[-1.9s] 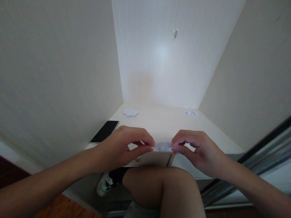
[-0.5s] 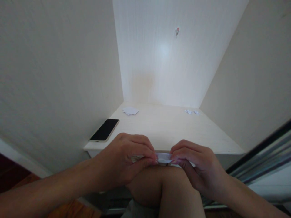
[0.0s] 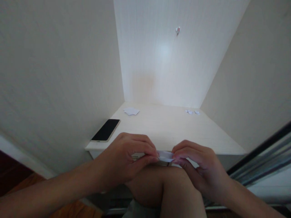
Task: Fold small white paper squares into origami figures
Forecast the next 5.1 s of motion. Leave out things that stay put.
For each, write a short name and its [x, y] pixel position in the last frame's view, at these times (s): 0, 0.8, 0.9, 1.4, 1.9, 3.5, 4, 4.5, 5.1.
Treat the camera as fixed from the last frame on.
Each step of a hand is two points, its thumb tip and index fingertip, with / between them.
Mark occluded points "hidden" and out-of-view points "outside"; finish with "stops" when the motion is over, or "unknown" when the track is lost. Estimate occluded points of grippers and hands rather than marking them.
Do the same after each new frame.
folded white origami figure: [165, 157] [161, 151] [161, 149] [161, 141] [163, 136] [204, 115] [200, 115] stops
white paper square: [132, 111] [132, 111] [132, 111] [132, 111] [132, 111] [132, 111] [132, 111] [139, 113] [149, 116]
left hand: [157, 158]/[161, 162] [161, 158]/[165, 148] [161, 157]/[165, 146] [168, 147]/[167, 138] [163, 141]/[163, 134] unknown
right hand: [178, 160]/[173, 166] [165, 148]/[163, 153] [165, 147]/[163, 151] [166, 138]/[165, 144] [168, 131]/[166, 136] [204, 114]/[205, 112] [144, 135]/[142, 134] unknown

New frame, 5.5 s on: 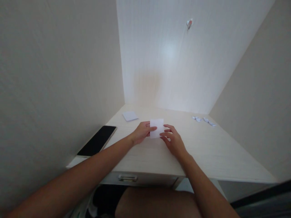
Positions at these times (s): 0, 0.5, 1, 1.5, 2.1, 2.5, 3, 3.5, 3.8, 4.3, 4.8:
white paper square: [157, 128] [161, 131] [162, 133] [163, 133] [163, 133] [163, 133] [162, 133] [160, 135] stops
left hand: [159, 127]/[158, 125] [159, 126]/[161, 125] [161, 130]/[161, 127] [161, 131]/[160, 127] [161, 131]/[160, 128] [160, 131]/[159, 129] [160, 132]/[159, 130] [160, 132]/[159, 130] [159, 132]/[159, 130] [161, 134]/[159, 132] [161, 130]/[160, 124]
right hand: [162, 138]/[160, 136] [164, 132]/[165, 132] [167, 131]/[168, 127] [168, 131]/[168, 129] [168, 131]/[168, 130] [168, 132]/[168, 129] [168, 133]/[167, 131] [166, 135]/[165, 133] [167, 134]/[165, 133] [164, 135]/[163, 133] [164, 132]/[163, 134]

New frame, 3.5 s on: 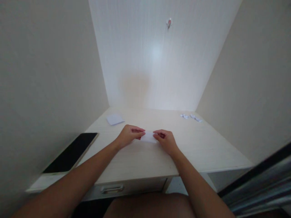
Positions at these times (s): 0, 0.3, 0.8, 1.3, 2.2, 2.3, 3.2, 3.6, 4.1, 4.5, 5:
white paper square: [149, 136] [150, 136] [150, 138] [149, 136] [149, 139] [149, 137] [149, 135] [147, 133] [146, 132] [147, 140] [149, 142]
left hand: [147, 134]/[146, 132] [147, 134]/[146, 132] [148, 135]/[147, 134] [148, 132]/[148, 125] [149, 133]/[148, 124] [149, 132]/[148, 125] [148, 132]/[147, 126] [144, 136]/[146, 132] [143, 135]/[139, 118] [145, 137]/[143, 120] [148, 135]/[147, 130]

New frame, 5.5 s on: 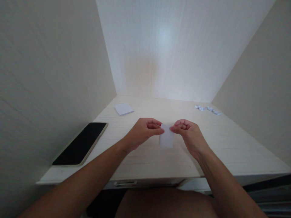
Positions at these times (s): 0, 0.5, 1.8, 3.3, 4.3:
white paper square: [166, 136] [168, 135] [169, 132] [161, 136] [154, 125]
left hand: [166, 132]/[163, 126] [166, 135]/[163, 129] [163, 139]/[163, 130] [164, 132]/[164, 125] [154, 123]/[151, 125]
right hand: [170, 129]/[174, 126] [171, 129]/[176, 126] [175, 125]/[180, 123] [164, 133]/[162, 136] [181, 124]/[180, 128]

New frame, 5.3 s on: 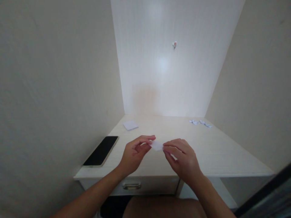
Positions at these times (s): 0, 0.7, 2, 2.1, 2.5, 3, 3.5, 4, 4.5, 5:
white paper square: [157, 145] [160, 162] [161, 167] [162, 172] [169, 206] outside outside [179, 207] [183, 196] [186, 196]
left hand: [153, 145]/[153, 144] [156, 169]/[160, 170] [160, 161]/[159, 154] [164, 167]/[162, 158] [173, 194]/[171, 181] outside/[176, 204] outside/[180, 200] [177, 191]/[181, 187] [179, 193]/[181, 184] [182, 191]/[180, 180]
right hand: [167, 151]/[163, 150] [163, 172]/[164, 174] [174, 179]/[165, 186] [178, 190]/[167, 196] outside outside outside [191, 205]/[192, 212] [195, 195]/[195, 189] [197, 193]/[195, 191]

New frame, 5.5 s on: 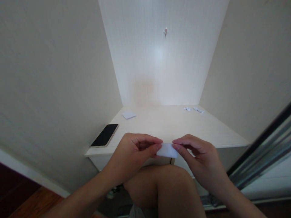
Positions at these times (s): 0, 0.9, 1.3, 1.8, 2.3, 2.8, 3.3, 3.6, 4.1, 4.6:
white paper square: [167, 150] [166, 149] [169, 136] [169, 134] [162, 138] [162, 140] [163, 143] [163, 146] [166, 141] [169, 145]
left hand: [163, 146]/[165, 144] [163, 145]/[165, 144] [167, 137]/[165, 132] [166, 137]/[168, 136] [159, 141]/[159, 142] [161, 135]/[162, 133] [165, 137]/[165, 131] [165, 139]/[165, 132] [168, 135]/[167, 126] [169, 139]/[170, 134]
right hand: [176, 146]/[172, 147] [169, 144]/[167, 150] [171, 133]/[170, 139] [175, 132]/[173, 137] [169, 137]/[165, 141] [165, 137]/[164, 143] [166, 139]/[164, 144] [165, 142]/[164, 147] [168, 138]/[168, 143] [171, 138]/[171, 144]

